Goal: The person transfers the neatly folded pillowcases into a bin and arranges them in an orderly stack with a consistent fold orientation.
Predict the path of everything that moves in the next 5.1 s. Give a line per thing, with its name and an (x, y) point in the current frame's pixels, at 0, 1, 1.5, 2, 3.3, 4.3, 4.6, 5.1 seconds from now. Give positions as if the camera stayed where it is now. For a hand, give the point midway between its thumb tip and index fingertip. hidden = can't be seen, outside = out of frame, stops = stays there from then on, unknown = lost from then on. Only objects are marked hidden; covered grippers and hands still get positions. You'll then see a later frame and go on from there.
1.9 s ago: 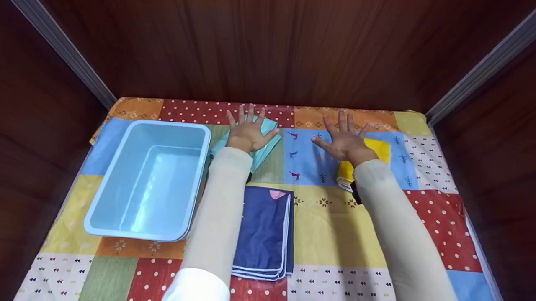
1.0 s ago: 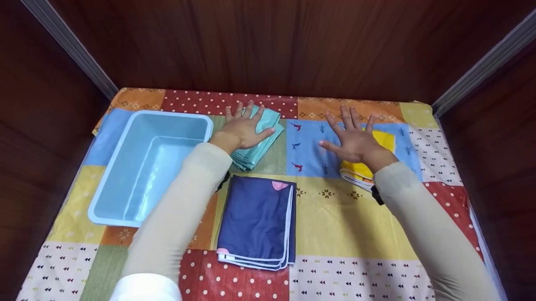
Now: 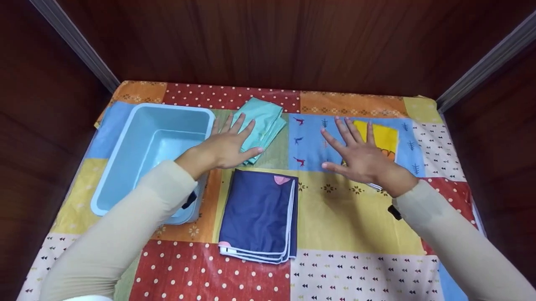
left hand: (262, 132) (252, 175) (251, 192) (251, 193) (246, 195) (245, 189) (244, 186) (240, 179)
right hand: (326, 145) (320, 173) (313, 185) (303, 193) (293, 195) (289, 196) (290, 196) (292, 184)

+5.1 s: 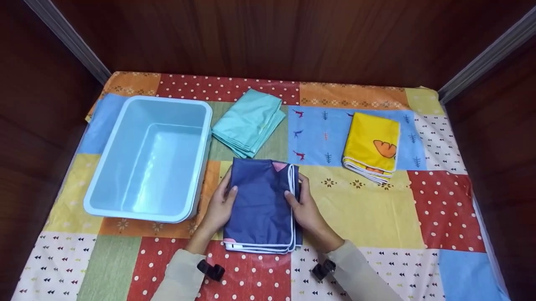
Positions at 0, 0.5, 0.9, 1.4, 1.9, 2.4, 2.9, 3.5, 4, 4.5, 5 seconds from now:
folded navy pillowcase with white trim: (262, 205) (262, 206) (263, 206) (263, 207) (264, 207) (264, 204) (263, 201) (264, 198) (256, 190) (241, 180) (228, 174)
left hand: (239, 174) (255, 192) (254, 192) (253, 191) (253, 191) (251, 186) (250, 183) (248, 178) (239, 169) (224, 157) (211, 152)
right hand: (293, 178) (280, 192) (282, 193) (283, 193) (284, 192) (285, 188) (286, 184) (288, 178) (283, 169) (270, 159) (257, 152)

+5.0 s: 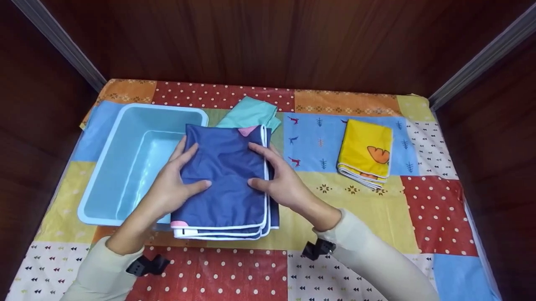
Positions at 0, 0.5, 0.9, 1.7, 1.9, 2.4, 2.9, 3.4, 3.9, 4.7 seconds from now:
folded navy pillowcase with white trim: (224, 181) (209, 175) (197, 170) (173, 164) (169, 164) (162, 164) (156, 165) (149, 165) (144, 164) (143, 164)
left hand: (208, 159) (193, 155) (182, 150) (160, 142) (157, 142) (151, 141) (145, 142) (138, 139) (132, 138) (131, 138)
right hand: (253, 159) (239, 154) (228, 149) (207, 142) (202, 142) (195, 143) (188, 145) (182, 144) (175, 143) (175, 144)

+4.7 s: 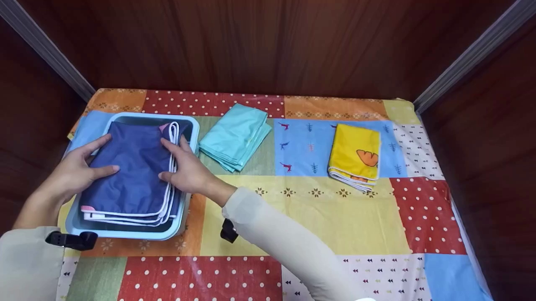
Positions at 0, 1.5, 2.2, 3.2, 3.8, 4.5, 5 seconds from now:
folded navy pillowcase with white trim: (133, 173) (149, 180) stops
left hand: (121, 147) (150, 118) (184, 100) (233, 86) (235, 113) (229, 134) (230, 138)
right hand: (166, 152) (212, 118) (236, 107) (258, 112) (265, 121) (261, 131) (266, 133)

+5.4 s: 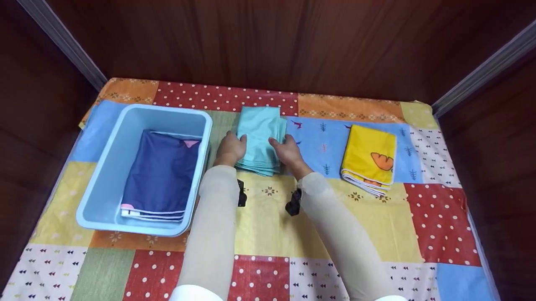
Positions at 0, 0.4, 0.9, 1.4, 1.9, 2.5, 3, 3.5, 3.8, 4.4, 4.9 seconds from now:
folded mint green pillowcase: (260, 140) (261, 149) (261, 148) (264, 147) (266, 144) (266, 149) (266, 150) (266, 150) (267, 151) (268, 149) (269, 146)
left hand: (243, 133) (245, 135) (247, 134) (251, 137) (251, 130) (258, 139) (258, 142) (259, 142) (259, 141) (259, 138) (260, 134)

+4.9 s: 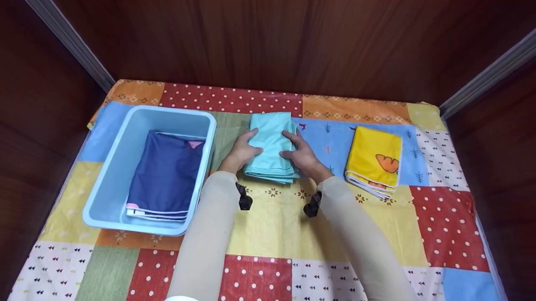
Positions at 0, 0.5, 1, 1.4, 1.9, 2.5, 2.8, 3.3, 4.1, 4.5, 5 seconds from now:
folded mint green pillowcase: (271, 147) (274, 142) (278, 137) (281, 135) (285, 133) (283, 135) (283, 139) (281, 146) (275, 149) (268, 151) (254, 152)
left hand: (264, 135) (265, 130) (270, 124) (273, 122) (275, 120) (273, 120) (272, 125) (270, 132) (263, 134) (256, 138) (239, 138)
right hand: (286, 139) (288, 134) (293, 128) (297, 126) (300, 124) (301, 126) (301, 130) (301, 137) (296, 141) (290, 142) (276, 143)

